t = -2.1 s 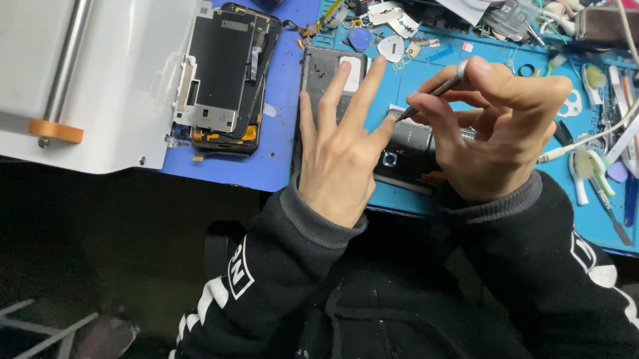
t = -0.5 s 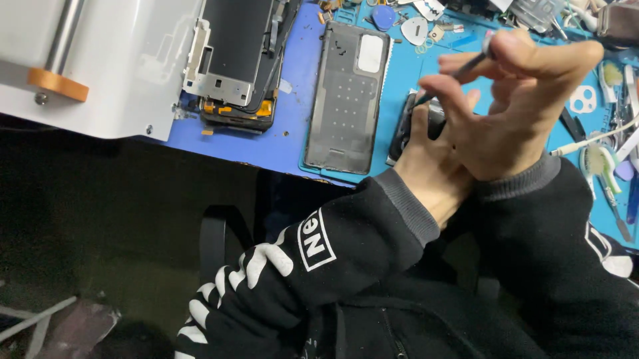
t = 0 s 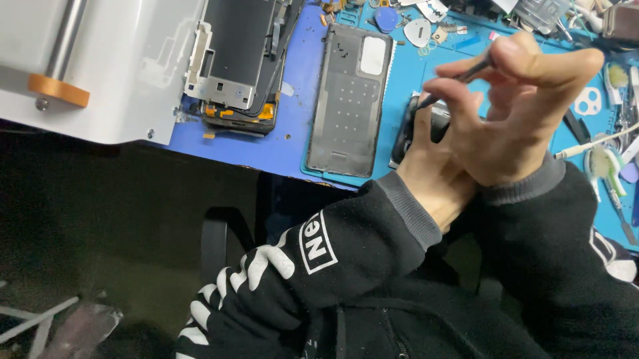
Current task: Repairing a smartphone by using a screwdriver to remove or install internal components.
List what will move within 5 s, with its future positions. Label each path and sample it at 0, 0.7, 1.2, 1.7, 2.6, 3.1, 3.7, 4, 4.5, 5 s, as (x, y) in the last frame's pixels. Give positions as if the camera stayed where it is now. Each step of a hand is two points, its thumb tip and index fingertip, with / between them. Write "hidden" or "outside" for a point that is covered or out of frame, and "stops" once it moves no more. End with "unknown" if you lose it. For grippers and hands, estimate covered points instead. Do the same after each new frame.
dark precision screwdriver with silver cap: (457, 80) (453, 84) (588, 160) (595, 165) (601, 154) (571, 94) (515, 70) (482, 73) (479, 75) (467, 63)
left hand: (479, 190)/(508, 137) (477, 189)/(511, 134) (350, 74)/(354, 70) (332, 55)/(331, 61) (417, 154)/(412, 152) (454, 119)/(440, 118) (438, 122)/(434, 102) (435, 151)/(426, 100) (436, 152)/(426, 99) (463, 215)/(494, 148)
right hand: (440, 93)/(502, 59) (432, 88)/(500, 55) (623, 166)/(596, 152) (609, 163)/(597, 159) (637, 148)/(617, 141) (537, 93)/(563, 78) (487, 78)/(604, 51) (459, 79)/(545, 46) (453, 80)/(541, 43) (458, 59)/(522, 27)

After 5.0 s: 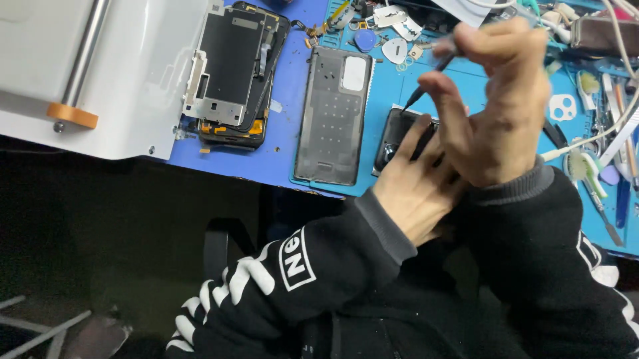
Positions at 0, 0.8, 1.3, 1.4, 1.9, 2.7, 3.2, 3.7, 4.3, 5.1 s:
dark precision screwdriver with silver cap: (430, 77) (440, 75) (452, 68) (446, 65) (425, 82) (569, 156) (560, 161) (558, 161) (556, 163) (530, 98)
left hand: (451, 220)/(475, 154) (449, 205)/(484, 152) (454, 212)/(495, 149) (459, 213)/(496, 144) (452, 206)/(487, 140) (325, 95)/(325, 88) (301, 33)/(290, 20) (302, 40)/(292, 37) (291, 35)/(288, 37) (390, 128)/(393, 120)
right hand: (425, 73)/(471, 44) (423, 77)/(481, 41) (429, 76)/(494, 21) (428, 81)/(489, 25) (403, 99)/(450, 54) (601, 155)/(583, 149) (576, 162)/(565, 159) (575, 157)/(564, 158) (571, 164)/(564, 160) (508, 101)/(587, 72)

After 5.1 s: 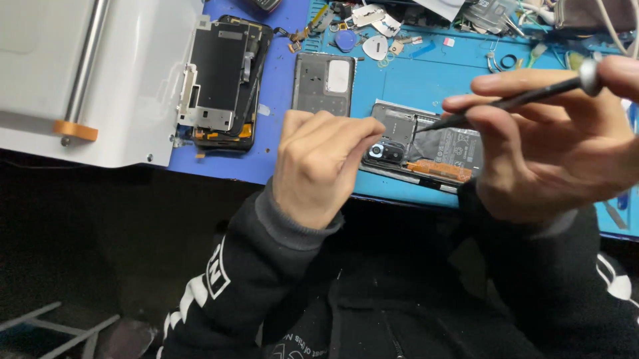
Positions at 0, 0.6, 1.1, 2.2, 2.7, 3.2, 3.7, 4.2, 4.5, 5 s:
dark precision screwdriver with silver cap: (509, 103) (441, 106) (408, 119) (390, 115) (387, 114) (390, 117) (390, 113) (392, 112) (562, 130) (562, 172)
left hand: (375, 138)/(376, 130) (382, 136)/(367, 135) (382, 152)/(370, 142) (452, 198)/(464, 162) (465, 166)/(466, 129) (462, 168)/(470, 124) (452, 179)/(460, 136) (459, 197)/(472, 152) (445, 225)/(462, 161) (313, 83)/(306, 79)
right hand: (489, 106)/(562, 75) (422, 109)/(508, 77) (390, 129)/(451, 99) (400, 101)/(429, 86) (390, 114)/(405, 93) (396, 121)/(417, 101) (388, 125)/(410, 87) (383, 119)/(406, 82) (589, 146)/(559, 131) (592, 172)/(565, 173)

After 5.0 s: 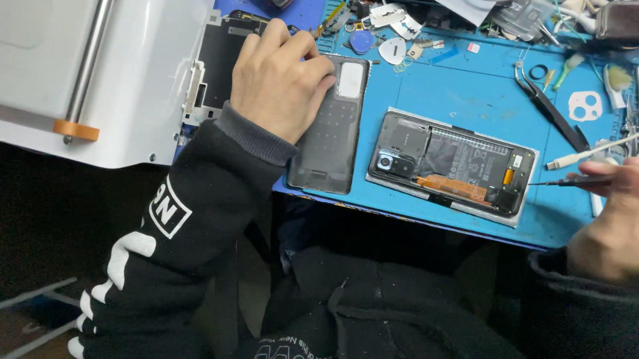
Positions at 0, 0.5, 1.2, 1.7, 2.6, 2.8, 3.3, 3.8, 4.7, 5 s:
dark precision screwdriver with silver cap: (593, 181) (591, 188) (504, 147) (490, 144) (438, 149) (433, 152) (426, 153) (429, 150) (420, 152) (426, 151)
left hand: (329, 77)/(323, 73) (331, 73)/(328, 73) (406, 163)/(406, 155) (408, 163)/(400, 160) (399, 180)/(399, 162) (398, 180)/(399, 157) (446, 244)/(459, 212) (496, 176)/(494, 133) (496, 180)/(504, 137) (485, 176)/(493, 134)
right hand: (629, 182)/(597, 182) (628, 194)/(602, 183) (485, 141)/(582, 115) (463, 139)/(523, 115) (412, 158)/(455, 141) (412, 160)/(455, 144) (441, 150)/(464, 132) (424, 158)/(436, 136) (404, 165)/(451, 133) (424, 154)/(461, 136)

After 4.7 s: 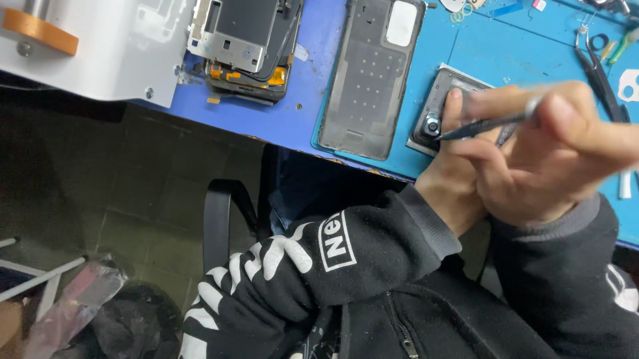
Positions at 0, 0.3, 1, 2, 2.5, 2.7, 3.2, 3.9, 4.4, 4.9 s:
dark precision screwdriver with silver cap: (485, 125) (487, 125) (487, 138) (496, 135) (607, 154) (596, 165) (572, 188) (582, 192) (574, 146) (581, 144)
left hand: (510, 164)/(529, 118) (494, 157)/(512, 113) (517, 176)/(538, 124) (518, 181)/(545, 129) (513, 216)/(567, 189) (433, 200)/(447, 189) (343, 34)/(341, 33) (337, 86)/(337, 76) (449, 146)/(466, 127) (458, 141)/(457, 137)
right hand: (446, 139)/(560, 103) (472, 128)/(560, 109) (452, 132)/(496, 118) (461, 129)/(565, 100) (627, 165)/(614, 168) unknown

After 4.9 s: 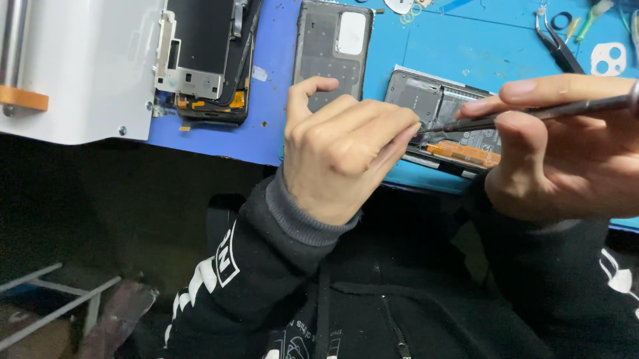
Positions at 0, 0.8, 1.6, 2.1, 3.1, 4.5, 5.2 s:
dark precision screwdriver with silver cap: (529, 116) (530, 121) (486, 145) (484, 145) (449, 120) (463, 130) (587, 137)
left hand: (413, 127)/(409, 123) (416, 143)/(419, 132) (416, 151)/(420, 140) (387, 176)/(401, 150) (514, 183)/(541, 137) (526, 159)/(539, 105) (418, 174)/(428, 157)
right hand: (511, 114)/(541, 82) (495, 108)/(524, 100) (517, 124)/(451, 150) (493, 137)/(451, 148) (455, 125)/(492, 101) (445, 124)/(445, 125) (605, 137)/(591, 130)

